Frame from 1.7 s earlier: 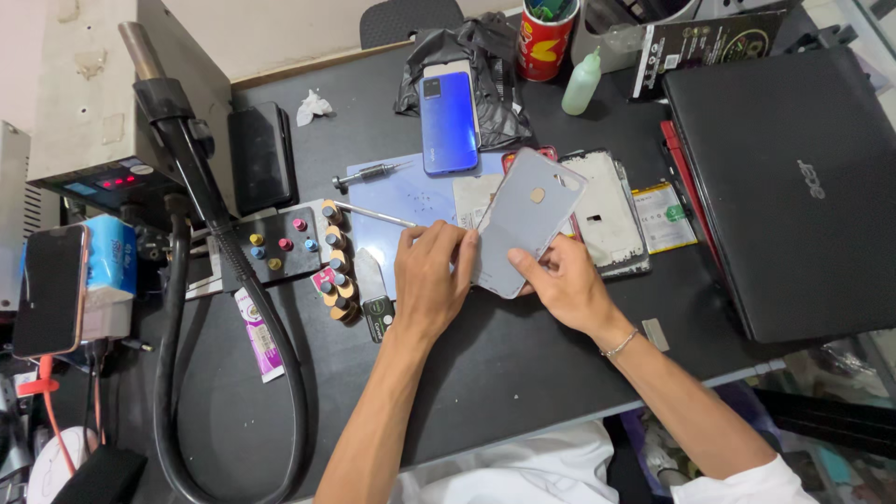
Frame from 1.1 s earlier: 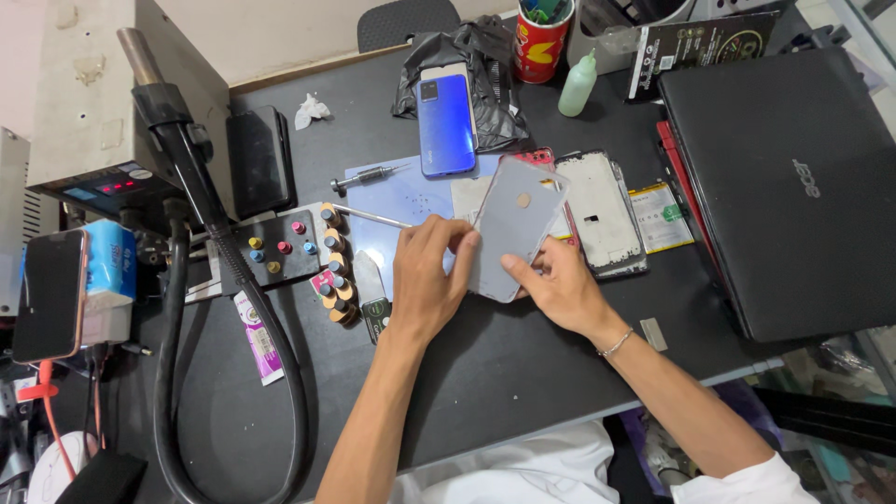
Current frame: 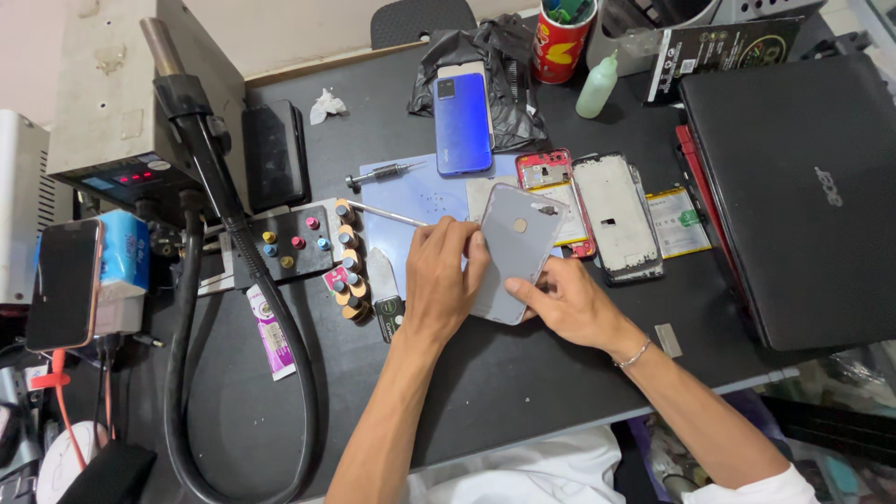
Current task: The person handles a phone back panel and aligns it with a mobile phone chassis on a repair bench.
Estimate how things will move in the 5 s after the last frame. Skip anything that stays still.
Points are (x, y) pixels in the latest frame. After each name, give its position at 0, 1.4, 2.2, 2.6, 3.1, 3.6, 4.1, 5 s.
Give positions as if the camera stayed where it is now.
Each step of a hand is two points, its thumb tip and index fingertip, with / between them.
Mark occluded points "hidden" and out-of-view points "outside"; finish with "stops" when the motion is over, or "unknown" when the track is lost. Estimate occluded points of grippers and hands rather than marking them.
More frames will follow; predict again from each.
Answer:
translucent grey phone back panel: (514, 255) (510, 231) stops
left hand: (480, 236)/(475, 232) (460, 225)/(449, 198) (451, 224)/(441, 202) (431, 217)/(438, 208) (441, 219)/(438, 211) (445, 221)/(439, 208) (436, 218)/(435, 209) (426, 213)/(421, 217)
right hand: (511, 285)/(507, 281) (551, 234)/(547, 228) (544, 238)/(546, 230) (543, 243)/(542, 235) (543, 241)/(543, 233) stops

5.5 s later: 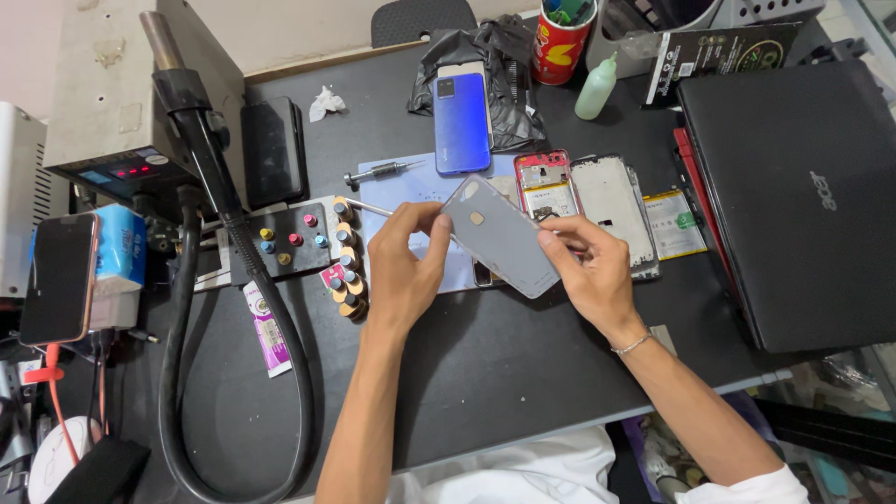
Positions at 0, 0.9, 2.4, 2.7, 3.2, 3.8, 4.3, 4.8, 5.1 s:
translucent grey phone back panel: (503, 237) (514, 223) (547, 242) (554, 233) (549, 242) stops
left hand: (445, 218)/(442, 212) (433, 213)/(434, 210) (468, 224)/(468, 236) (473, 231)/(475, 221) (468, 226)/(468, 233) (474, 229)/(473, 232) (476, 231)/(475, 225) (469, 223)/(469, 212) (472, 226)/(470, 222)
right hand: (543, 238)/(540, 231) (551, 272)/(544, 199) (512, 282)/(536, 202) (517, 269)/(547, 193) (516, 278)/(539, 202) (518, 277)/(547, 200) (522, 276)/(547, 200) (517, 284)/(539, 203) (522, 286)/(542, 203)

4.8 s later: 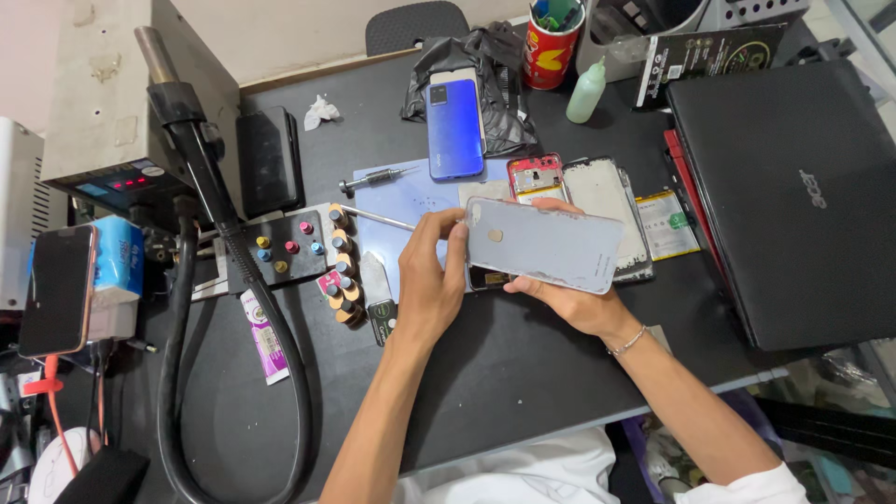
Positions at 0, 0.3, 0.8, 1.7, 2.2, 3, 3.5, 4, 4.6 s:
left hand: (462, 227)/(462, 216) (465, 230)/(463, 225) (460, 228)/(460, 231) (463, 230)/(464, 229) (454, 230)/(456, 231) (455, 231)/(456, 230) (446, 224)/(446, 238) (443, 227)/(448, 217) (451, 228)/(449, 237)
right hand: (510, 286)/(530, 205) (515, 288)/(534, 206) (518, 288)/(531, 210) (522, 287)/(535, 207) (516, 292)/(526, 215) (517, 295)/(525, 216) (512, 297)/(519, 220) (519, 288)/(529, 212) (513, 297)/(518, 221)

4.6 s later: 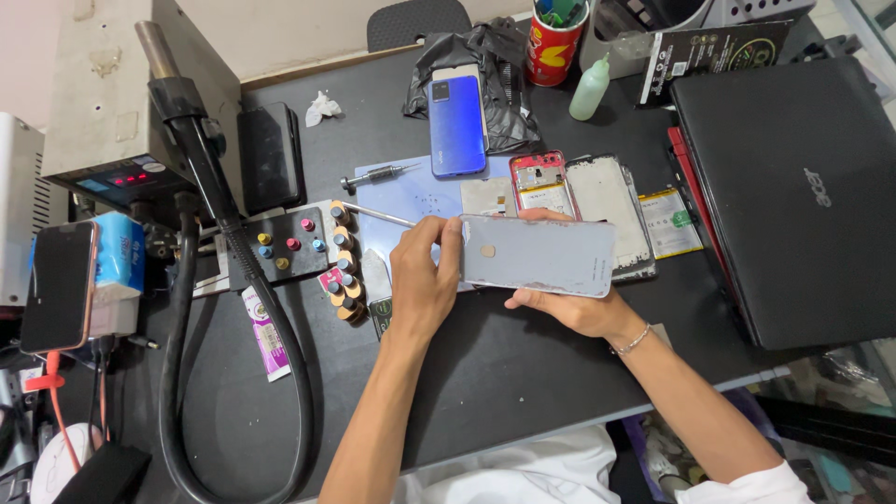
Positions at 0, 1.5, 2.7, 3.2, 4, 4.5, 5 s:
translucent grey phone back panel: (536, 256) (536, 253) (532, 256) (537, 250) (549, 244) (570, 225) (566, 222)
left hand: (455, 225)/(453, 235) (458, 225)/(458, 222) (451, 220)/(454, 234) (457, 229)/(459, 223) (451, 233)/(461, 229) (488, 252)/(484, 255) (488, 254)/(482, 254)
right hand: (517, 295)/(523, 218) (518, 292)/(525, 216) (517, 295)/(518, 218) (522, 293)/(520, 211) (536, 288)/(532, 196) (587, 254)/(536, 196) (591, 239)/(533, 205)

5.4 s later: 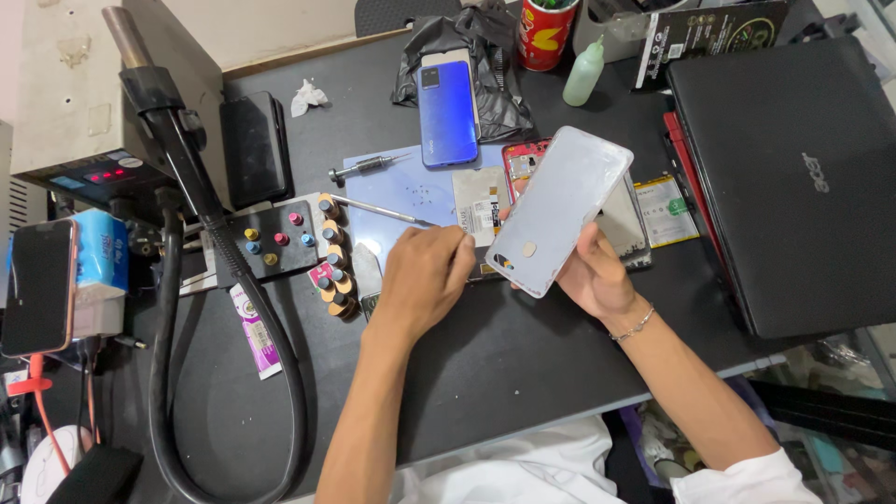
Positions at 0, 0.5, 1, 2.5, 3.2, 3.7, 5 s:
translucent grey phone back panel: (559, 211) (559, 204) (556, 212) (554, 193) (553, 195) (538, 205) (549, 199)
left hand: (471, 240)/(456, 256) (481, 252)/(479, 245) (482, 247)/(476, 250) (490, 244)/(487, 236) (487, 242)/(486, 234) (482, 236)/(469, 248) (487, 241)/(488, 225)
right hand: (593, 224)/(525, 189) (598, 208)/(532, 178) (524, 239)/(511, 238) (533, 224)/(530, 225) (530, 227)/(528, 228) (516, 240)/(511, 236) (526, 229)/(522, 230)

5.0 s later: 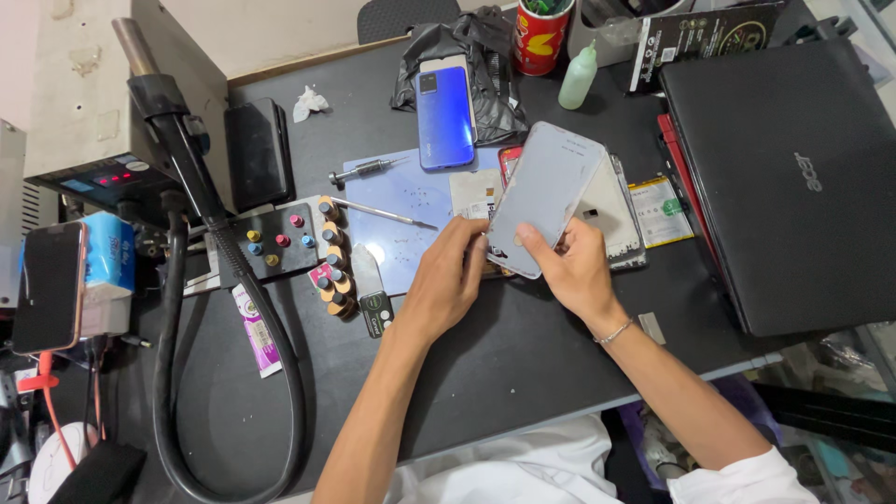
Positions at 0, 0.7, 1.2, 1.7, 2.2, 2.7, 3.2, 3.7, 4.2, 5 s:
left hand: (485, 242)/(485, 227) (472, 229)/(464, 246) (482, 241)/(474, 224) (477, 243)/(475, 235) (484, 235)/(477, 236) (484, 228)/(478, 229) (485, 227)/(479, 227) (483, 231)/(477, 235) (482, 230)/(477, 231) (471, 234)/(467, 225)

